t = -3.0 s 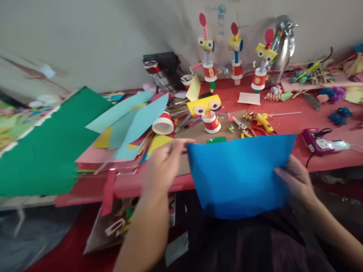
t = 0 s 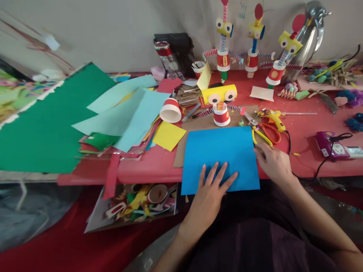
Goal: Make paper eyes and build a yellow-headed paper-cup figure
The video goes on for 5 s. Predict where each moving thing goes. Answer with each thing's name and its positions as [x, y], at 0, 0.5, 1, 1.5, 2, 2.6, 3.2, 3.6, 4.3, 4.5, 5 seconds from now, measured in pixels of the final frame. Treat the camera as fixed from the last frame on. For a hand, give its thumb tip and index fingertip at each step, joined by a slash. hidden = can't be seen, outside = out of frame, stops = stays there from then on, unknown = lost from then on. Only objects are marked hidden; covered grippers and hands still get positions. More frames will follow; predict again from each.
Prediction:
bright blue paper sheet: [220, 159] [220, 159] [221, 159] [220, 163] [219, 163] [221, 161] [222, 158] [223, 157] [223, 155] [220, 149] [220, 140]
yellow glue gun: [275, 119] [275, 119] [275, 119] [275, 119] [275, 119] [275, 119] [283, 114] [291, 115] stops
short yellow-headed paper-cup figure: [221, 105] [221, 105] [221, 105] [221, 105] [221, 105] [221, 105] [221, 105] [221, 105] [221, 102] [237, 76] [240, 75]
left hand: [221, 189]/[239, 174] [228, 187]/[238, 171] [177, 188]/[192, 173] [185, 189]/[192, 176] [178, 178]/[195, 172] [180, 176]/[196, 167] [189, 175]/[197, 163] [190, 174]/[200, 162] [179, 173]/[195, 160] [183, 168]/[194, 155] [191, 163]/[193, 146]
right hand: [256, 149]/[256, 148] [257, 184]/[244, 168] [264, 177]/[245, 167] [260, 171]/[245, 166] [265, 168]/[247, 167] [266, 135]/[262, 131] [284, 121]/[285, 122] [266, 125]/[266, 122] [218, 112]/[223, 104] [229, 92]/[235, 82] [234, 85]/[241, 77]

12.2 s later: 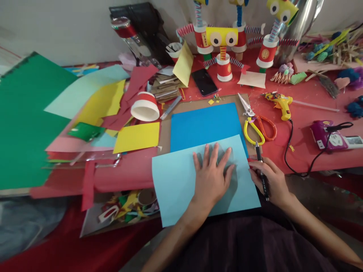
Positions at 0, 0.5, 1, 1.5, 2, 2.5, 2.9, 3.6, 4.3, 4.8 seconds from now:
light blue paper sheet: [203, 180] [203, 174] stops
black pen: [262, 171] [256, 180] [256, 180] [257, 180] [257, 180] [258, 178] [263, 165] [255, 167] stops
left hand: [231, 166]/[230, 149] [234, 166]/[233, 149] [235, 168]/[237, 149] [235, 167]/[238, 149] [236, 166]/[238, 149] [235, 163]/[238, 147] stops
right hand: [252, 170]/[247, 167] [248, 179]/[245, 178] [248, 181]/[247, 183] [250, 181]/[247, 183] [251, 181]/[248, 182] [251, 181]/[248, 182] [255, 164]/[250, 161] [254, 165]/[246, 163] stops

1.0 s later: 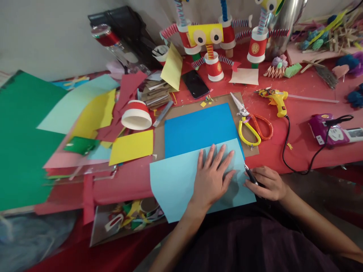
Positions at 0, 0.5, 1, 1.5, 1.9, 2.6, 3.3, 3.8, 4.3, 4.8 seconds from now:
black pen: [255, 181] [255, 182] [256, 181] [256, 179] [260, 166] [253, 169] [253, 168] [253, 169] [253, 169] [263, 150]
right hand: [247, 183]/[246, 185] [249, 183]/[246, 186] [250, 182]/[246, 184] [249, 183]/[246, 184] [252, 165]/[247, 163] [251, 166]/[243, 165] [252, 166]/[243, 165] [253, 167]/[243, 165] [253, 167]/[243, 165] [255, 151]/[244, 143]

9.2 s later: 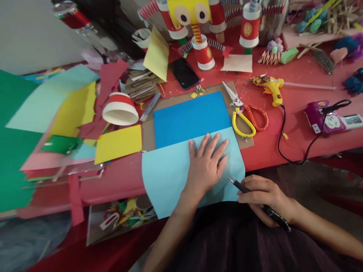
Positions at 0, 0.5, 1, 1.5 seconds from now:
right hand: [248, 201]/[238, 206] [251, 194]/[241, 200] [251, 192]/[240, 199] [253, 191]/[241, 197]

